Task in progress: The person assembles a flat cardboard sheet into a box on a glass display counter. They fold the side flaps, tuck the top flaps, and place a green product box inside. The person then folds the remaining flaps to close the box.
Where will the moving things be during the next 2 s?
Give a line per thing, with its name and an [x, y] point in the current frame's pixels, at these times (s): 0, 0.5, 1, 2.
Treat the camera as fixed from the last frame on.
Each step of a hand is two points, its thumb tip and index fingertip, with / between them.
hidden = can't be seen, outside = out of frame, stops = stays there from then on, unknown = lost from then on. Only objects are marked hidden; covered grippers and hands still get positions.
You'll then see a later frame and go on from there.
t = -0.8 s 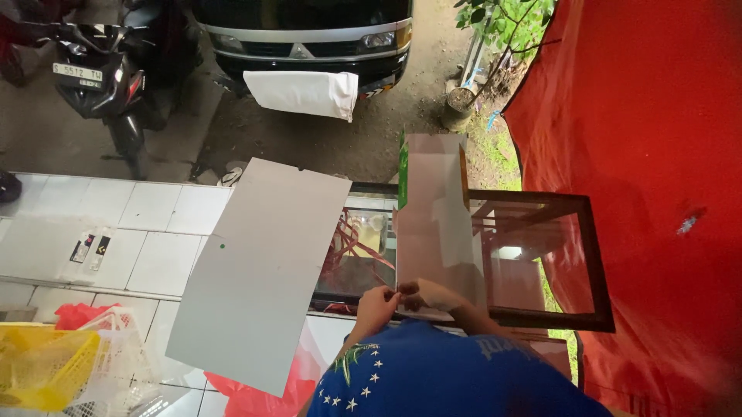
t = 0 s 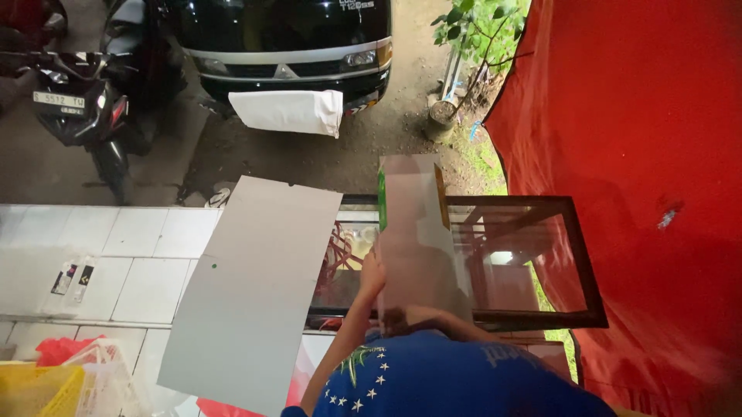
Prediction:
left hand: [381, 262]/[376, 251] [378, 272]/[378, 255] [372, 272]/[368, 277] [374, 270]/[383, 275]
right hand: [387, 327]/[378, 320] [376, 240]/[380, 238] [383, 263]/[385, 259] [388, 282]/[388, 278]

